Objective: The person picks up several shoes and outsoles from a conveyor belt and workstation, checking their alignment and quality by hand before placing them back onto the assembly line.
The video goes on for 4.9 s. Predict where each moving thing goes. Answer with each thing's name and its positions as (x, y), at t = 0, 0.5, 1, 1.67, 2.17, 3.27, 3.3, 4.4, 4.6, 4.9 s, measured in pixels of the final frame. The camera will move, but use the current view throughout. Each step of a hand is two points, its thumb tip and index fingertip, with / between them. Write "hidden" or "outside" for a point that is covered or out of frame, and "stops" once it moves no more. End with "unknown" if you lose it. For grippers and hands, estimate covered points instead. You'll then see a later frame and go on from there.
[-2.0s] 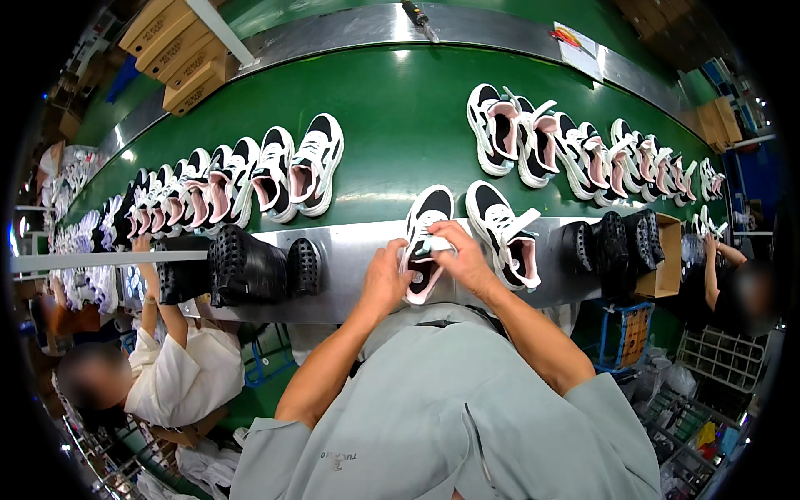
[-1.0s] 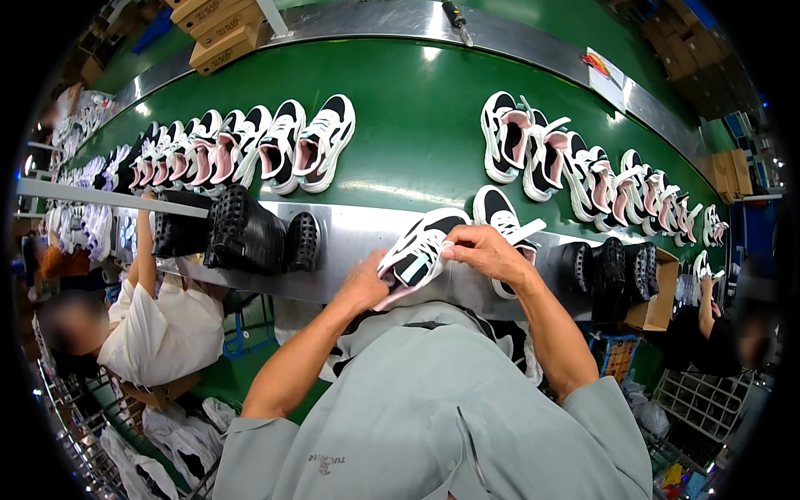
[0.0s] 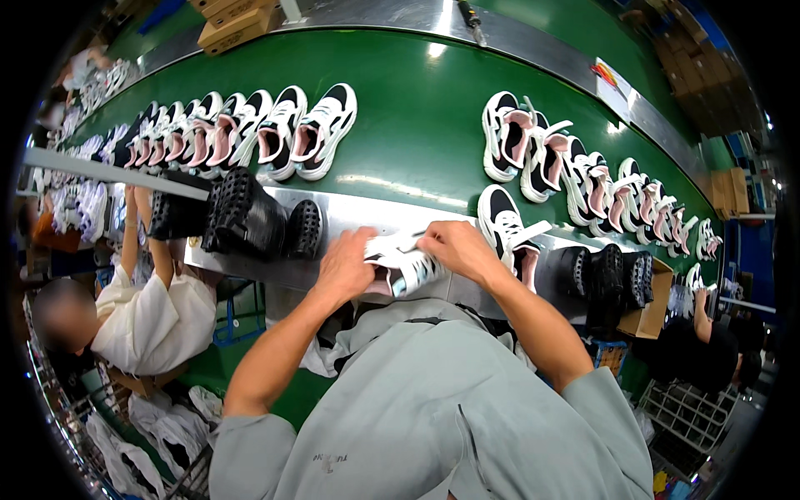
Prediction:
black and white sneaker with pink lining: (406, 262) (377, 230) (377, 230) (377, 230) (377, 230) (377, 230) (377, 230) (410, 213) (385, 158) (366, 137)
black and white sneaker with pink lining: (508, 234) (495, 243) (516, 249) (496, 234) (496, 240) (483, 238) (483, 238) (455, 226) (430, 167) (410, 145)
left hand: (366, 261)/(375, 234) (453, 259)/(447, 247) (467, 254)/(463, 246) (471, 268)/(457, 264) (475, 255)/(460, 260) (474, 262)/(462, 269) (474, 264)/(464, 269) (436, 285)/(442, 265) (418, 217)/(420, 196) (492, 186)/(506, 165)
right hand: (426, 249)/(439, 252) (491, 273)/(504, 264) (482, 268)/(484, 253) (466, 267)/(468, 273) (505, 236)/(500, 245) (475, 270)/(476, 279) (476, 271)/(477, 280) (486, 253)/(492, 239) (535, 209)/(549, 185) (529, 192)/(536, 182)

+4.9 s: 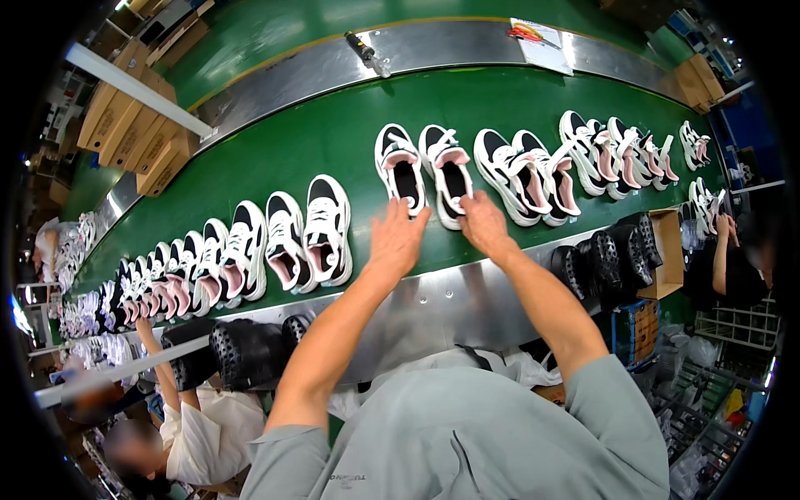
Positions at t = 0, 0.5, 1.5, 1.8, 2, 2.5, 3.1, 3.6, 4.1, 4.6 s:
black and white sneaker with pink lining: (400, 169) (405, 274) (410, 300) (410, 300) (410, 300) (410, 300) (445, 289) stops
black and white sneaker with pink lining: (448, 175) (444, 263) (459, 284) (463, 289) (477, 280) (492, 285) (488, 272) (480, 288) (494, 285) (507, 282)
black perforated plastic shoe insert: hidden hidden (624, 262) (487, 319) (491, 297) hidden hidden hidden hidden hidden
black perforated plastic shoe insert: hidden hidden hidden hidden hidden hidden hidden (233, 360) (376, 332) (441, 366)
left hand: (412, 239)/(416, 211) (427, 324)/(434, 307) (447, 276)/(443, 274) (465, 283)/(466, 285) (490, 289)/(485, 286) (486, 301)/(481, 283) (446, 350)/(438, 333) (246, 382)/(230, 380) (396, 382)/(363, 371) (378, 351)/(380, 349)
right hand: (461, 220)/(465, 205) (456, 313)/(459, 300) (629, 292)/(638, 296) (500, 327)/(515, 334) (487, 310)/(504, 304) (502, 308)/(515, 293) (501, 290)/(511, 272) (488, 319)/(491, 313) (410, 313)/(397, 317) (447, 376)/(449, 352)

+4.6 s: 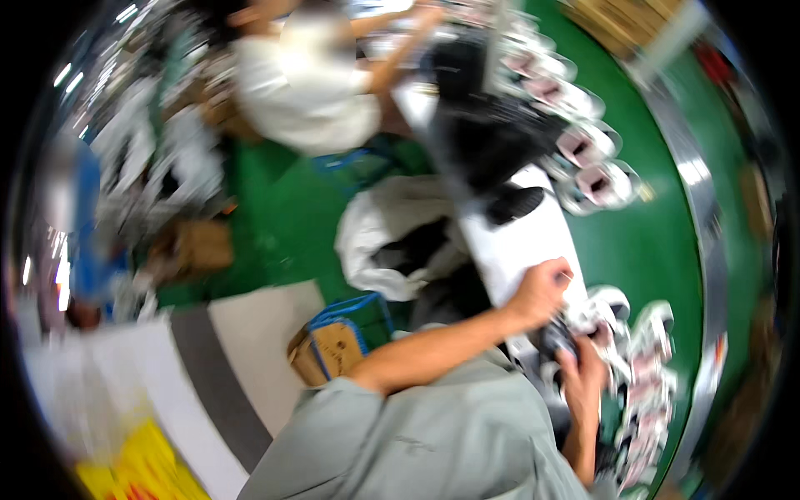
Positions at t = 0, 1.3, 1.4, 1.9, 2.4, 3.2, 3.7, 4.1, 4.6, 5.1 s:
black and white sneaker with pink lining: (588, 319) (591, 330) (597, 335) (597, 325) (632, 287) (643, 205) stops
black and white sneaker with pink lining: (612, 327) (612, 327) (612, 327) (608, 358) (628, 318) (634, 234) stops
black and white sneaker with pink lining: (650, 340) (650, 340) (650, 340) (650, 340) (650, 340) (626, 334) (571, 306) stops
black and white sneaker with pink lining: (644, 374) (644, 374) (644, 374) (644, 374) (644, 374) (635, 364) (607, 330) (588, 347) stops
black perforated plastic shoe insert: (559, 340) (578, 335) hidden hidden hidden hidden hidden hidden hidden hidden
left hand: (573, 279)/(569, 279) (590, 334)/(590, 331) (586, 335)/(590, 323) (552, 329)/(569, 305) (585, 322)/(593, 305) (608, 380)/(615, 375) (580, 373)/(593, 363) (617, 348)/(607, 349) stops
right hand: (560, 351)/(567, 343) (571, 335)/(575, 339) (576, 354)/(583, 356) (568, 376)/(583, 366) (562, 390)/(568, 381) (604, 388)/(612, 382) (546, 378)/(557, 372) (551, 378)/(557, 382) (577, 477)/(581, 484) outside

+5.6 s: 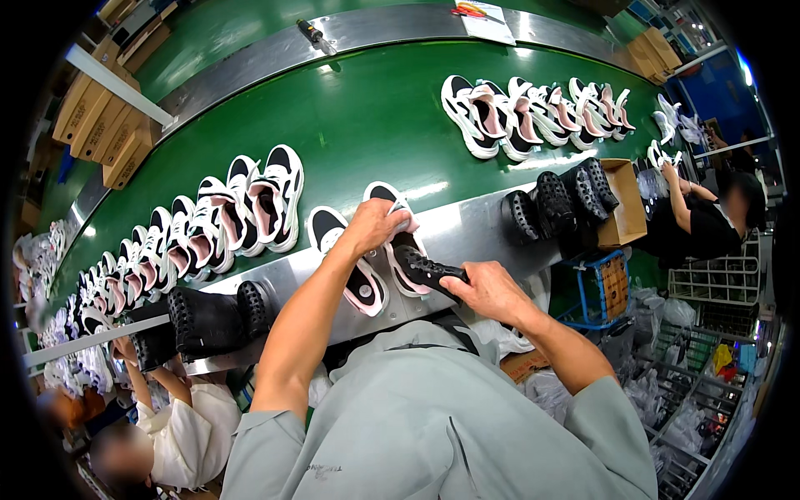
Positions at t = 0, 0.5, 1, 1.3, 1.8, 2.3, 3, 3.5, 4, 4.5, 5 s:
black and white sneaker with pink lining: (349, 262) (349, 262) (349, 262) (370, 241) (387, 227) (387, 227) (388, 224) (380, 244) (387, 246) stops
black and white sneaker with pink lining: (398, 237) (420, 229) (424, 221) (413, 230) (421, 231) (444, 217) stops
black perforated plastic shoe insert: (429, 271) (432, 238) hidden hidden hidden hidden hidden hidden hidden hidden hidden
black perforated plastic shoe insert: hidden hidden hidden hidden (185, 333) (318, 279) (417, 294) (397, 253) hidden hidden hidden
left hand: (408, 215)/(411, 226) (430, 243)/(409, 190) (414, 278)/(394, 256) (406, 305)/(390, 283) (196, 357)/(185, 359) (314, 338)/(277, 318) (391, 254)/(376, 244) (386, 245)/(378, 244) (392, 265)/(366, 239) (369, 266)/(365, 252) (380, 272)/(387, 258)
right hand: (447, 280)/(469, 288) (438, 258)/(451, 235) (433, 237)/(442, 223) (422, 248)/(433, 233) (417, 280)/(428, 279) (337, 285)/(340, 269) (428, 306)/(449, 287) (394, 266)/(413, 250) (404, 260)/(408, 243) (406, 260)/(395, 259) (420, 253)/(415, 239)

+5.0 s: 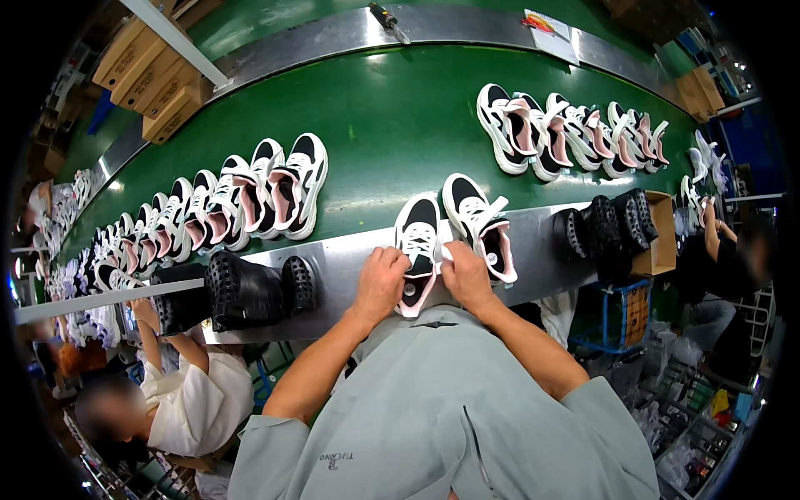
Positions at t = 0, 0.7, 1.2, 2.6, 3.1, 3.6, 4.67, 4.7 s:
black and white sneaker with pink lining: (416, 252) (419, 259) (423, 278) (404, 253) stops
black and white sneaker with pink lining: (479, 229) (479, 229) (479, 229) (495, 225) (491, 233) (476, 231) (482, 240) (481, 239)
left hand: (402, 275)/(411, 262) (408, 306)/(403, 281) (404, 309)/(402, 280) (441, 280)/(426, 263) (468, 245)/(461, 237) (484, 255)/(488, 246) (473, 258)/(465, 266) (472, 258)/(465, 267)
right hand: (444, 261)/(442, 247) (438, 260)/(428, 250) (439, 275)/(439, 272) (515, 247)/(531, 227) (498, 255)/(490, 244) (488, 262)/(496, 262) (500, 240)/(499, 246) (498, 244)/(498, 250)

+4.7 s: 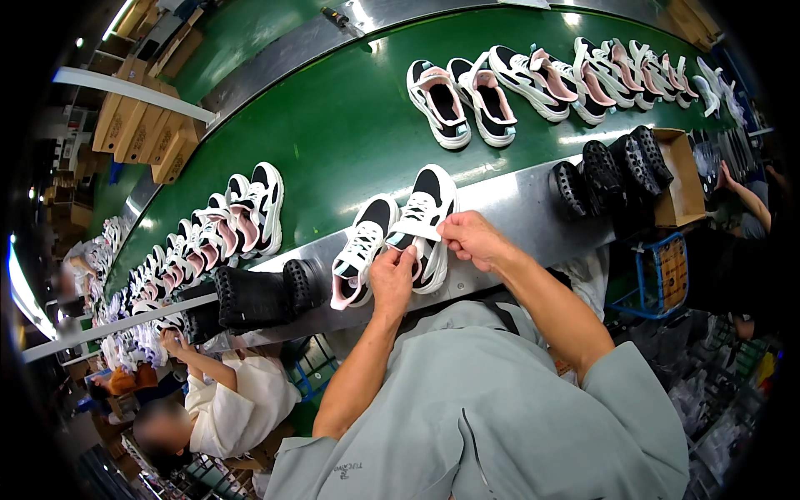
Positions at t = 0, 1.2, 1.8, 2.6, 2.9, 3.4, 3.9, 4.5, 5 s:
black and white sneaker with pink lining: (364, 249) (373, 236) (367, 239) (296, 172) stops
black and white sneaker with pink lining: (425, 226) (430, 228) (411, 235) (332, 153) stops
black and white sneaker with pink lining: (438, 104) (438, 104) (438, 104) (435, 99) (431, 102) (417, 172) (415, 219) stops
black and white sneaker with pink lining: (482, 100) (482, 100) (482, 100) (482, 100) (477, 97) (472, 175) (462, 204) (467, 205) (489, 209)
black perforated plastic shoe insert: hidden hidden hidden hidden hidden (655, 157) (654, 164) (503, 236) (503, 230)
left hand: (412, 248)/(411, 258) (388, 287)/(386, 270) (413, 305)/(411, 279) (454, 168)/(456, 135) (495, 147)/(480, 123) (468, 206)/(454, 198) (442, 208)/(435, 186) (480, 202)/(474, 198) (492, 206)/(495, 204)
right hand: (437, 229)/(439, 236) (444, 258)/(455, 252) (439, 312)/(444, 296) (516, 362)/(507, 359) (566, 296)/(557, 294) (598, 243)/(599, 242) (652, 185)/(668, 187) (515, 241)/(536, 251) (506, 250)/(525, 246)

